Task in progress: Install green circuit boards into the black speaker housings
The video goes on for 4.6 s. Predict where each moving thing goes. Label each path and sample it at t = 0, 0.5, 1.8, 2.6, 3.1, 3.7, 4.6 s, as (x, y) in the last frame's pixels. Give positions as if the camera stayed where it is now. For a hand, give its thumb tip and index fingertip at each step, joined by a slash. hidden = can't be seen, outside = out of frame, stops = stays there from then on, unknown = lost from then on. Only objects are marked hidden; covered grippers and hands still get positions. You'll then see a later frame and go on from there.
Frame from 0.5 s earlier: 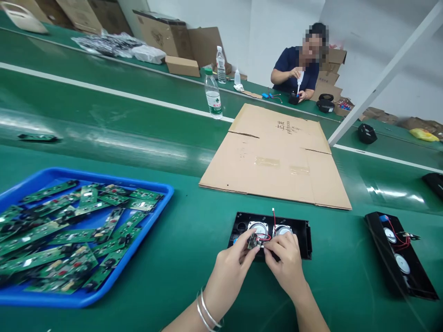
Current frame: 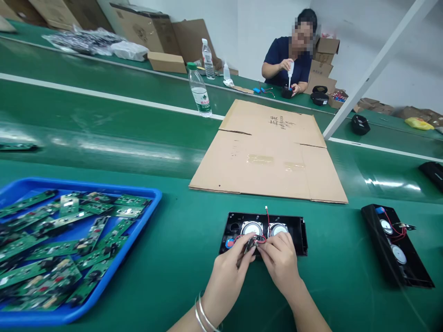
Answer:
green circuit board: (248, 246) (248, 245) (249, 242) (250, 241) (252, 245) (252, 239) (351, 232)
black speaker housing: (265, 234) (265, 234) (265, 234) (265, 234) (265, 234) (263, 242) (358, 247)
left hand: (252, 248)/(258, 236) (250, 247)/(257, 242) (251, 242)/(248, 240) (252, 243)/(256, 243) (254, 246)/(258, 248) (248, 238)/(241, 224) (274, 186)/(274, 182)
right hand: (261, 245)/(258, 250) (263, 246)/(258, 243) (264, 244)/(259, 248) (264, 245)/(261, 247) (262, 246)/(260, 239) (272, 267)/(275, 227) (353, 252)/(372, 253)

